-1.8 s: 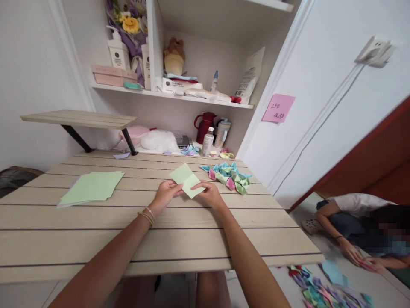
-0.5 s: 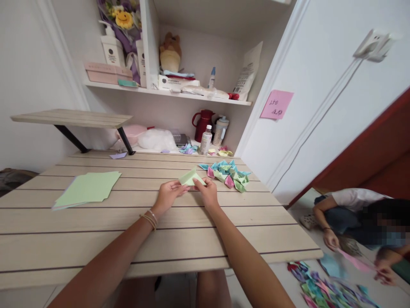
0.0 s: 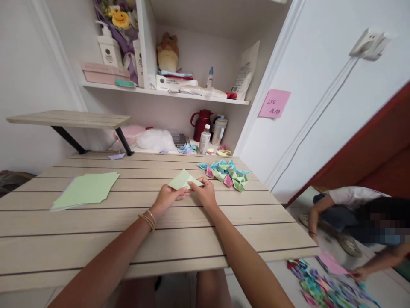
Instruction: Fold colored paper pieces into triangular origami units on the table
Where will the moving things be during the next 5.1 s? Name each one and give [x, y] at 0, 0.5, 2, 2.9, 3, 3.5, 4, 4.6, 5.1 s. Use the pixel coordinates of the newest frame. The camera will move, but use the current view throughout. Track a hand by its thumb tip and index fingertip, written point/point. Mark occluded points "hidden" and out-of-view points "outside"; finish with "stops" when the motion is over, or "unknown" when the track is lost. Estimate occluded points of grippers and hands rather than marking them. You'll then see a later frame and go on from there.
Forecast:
left hand: [188, 190]/[187, 188] [188, 191]/[187, 187] [180, 184]/[178, 172] [187, 189]/[184, 178] [186, 187]/[184, 178] [187, 190]/[183, 180] [187, 190]/[185, 188] [187, 190]/[184, 188] [186, 188]/[183, 186]
right hand: [191, 183]/[195, 187] [191, 184]/[197, 178] [190, 192]/[191, 175] [197, 179]/[198, 183] [197, 179]/[198, 184] [193, 183]/[198, 187] [193, 183]/[197, 187] [192, 183]/[195, 185] [188, 187]/[193, 176]

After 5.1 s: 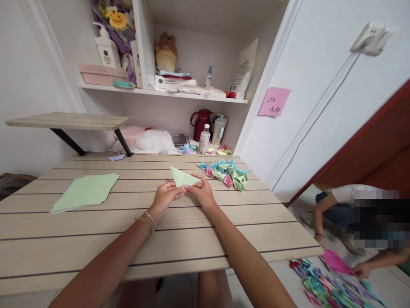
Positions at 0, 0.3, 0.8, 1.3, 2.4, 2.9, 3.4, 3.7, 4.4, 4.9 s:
light green folded origami paper: [182, 178] [182, 178] [172, 172] [185, 183] [186, 184] [186, 185] [186, 189] [188, 192] [189, 199] [187, 196]
left hand: [185, 189]/[182, 186] [185, 189]/[182, 186] [172, 182]/[171, 179] [180, 187]/[181, 185] [180, 187]/[180, 186] [181, 188]/[182, 187] stops
right hand: [187, 188]/[192, 176] [187, 187]/[191, 180] [209, 175]/[206, 178] [191, 185]/[187, 185] [191, 186]/[191, 189] [190, 188]/[187, 189] [190, 192]/[187, 181] [191, 193]/[187, 190] [190, 195]/[185, 189] [187, 192]/[187, 186]

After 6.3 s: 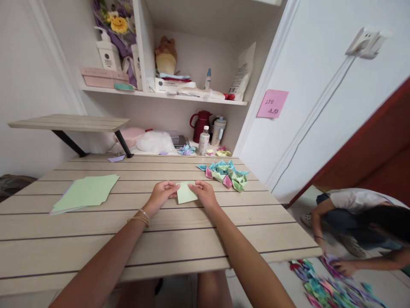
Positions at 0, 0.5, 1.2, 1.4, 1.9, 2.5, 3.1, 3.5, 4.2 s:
light green folded origami paper: [186, 193] [188, 190] [185, 181] [181, 186] [182, 184] [181, 187] [185, 191] stops
left hand: [180, 188]/[178, 188] [185, 194]/[184, 197] [178, 185]/[178, 183] [175, 182]/[177, 179] [177, 187]/[179, 183] [177, 188]/[179, 181] [180, 190]/[180, 185] [184, 193]/[182, 181] [186, 193]/[185, 186]
right hand: [190, 186]/[192, 186] [195, 181]/[195, 186] [188, 186]/[185, 183] [183, 197]/[182, 182] [183, 194]/[182, 181] [186, 193]/[182, 190] [190, 184]/[191, 188] stops

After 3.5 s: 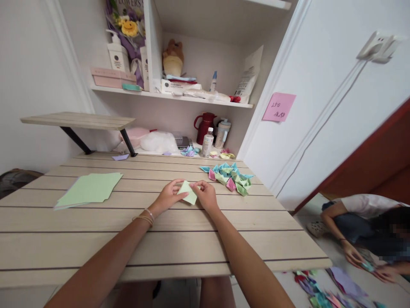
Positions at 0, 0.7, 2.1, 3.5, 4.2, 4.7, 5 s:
left hand: [187, 194]/[185, 181] [189, 194]/[188, 187] [184, 192]/[185, 185] [179, 187]/[181, 185] [185, 192]/[183, 185] [187, 195]/[186, 191] [185, 191]/[183, 187]
right hand: [193, 185]/[194, 189] [191, 186]/[193, 188] [198, 182]/[197, 185] [189, 195]/[191, 177] [191, 188]/[194, 184] [189, 192]/[192, 182] [193, 187]/[196, 178]

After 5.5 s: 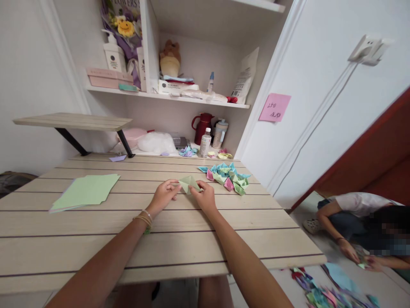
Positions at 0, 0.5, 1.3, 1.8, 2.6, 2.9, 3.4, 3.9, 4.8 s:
light green folded origami paper: [189, 184] [178, 191] [184, 190] [186, 185] [188, 185] [191, 183] [190, 186] [187, 191] [183, 192]
left hand: [181, 188]/[180, 183] [176, 186]/[177, 184] [185, 200]/[182, 190] [183, 197]/[183, 192] [181, 188]/[179, 188] [182, 188]/[180, 190] [184, 193]/[182, 191] [187, 200]/[185, 197] [184, 192]/[182, 188]
right hand: [191, 187]/[190, 187] [187, 196]/[185, 184] [190, 191]/[190, 188] [189, 194]/[188, 192] [190, 188]/[191, 186] [191, 188]/[190, 187] [191, 187]/[194, 186] [186, 194]/[191, 185] [191, 187]/[186, 189]

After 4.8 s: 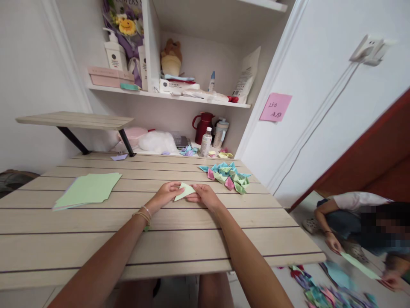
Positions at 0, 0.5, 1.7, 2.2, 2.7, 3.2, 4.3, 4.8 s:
right hand: [192, 186]/[187, 188] [191, 188]/[188, 182] [193, 190]/[190, 188] [189, 193]/[188, 182] [191, 188]/[189, 182] [187, 196]/[190, 187] [190, 189]/[189, 183] [190, 191]/[189, 182]

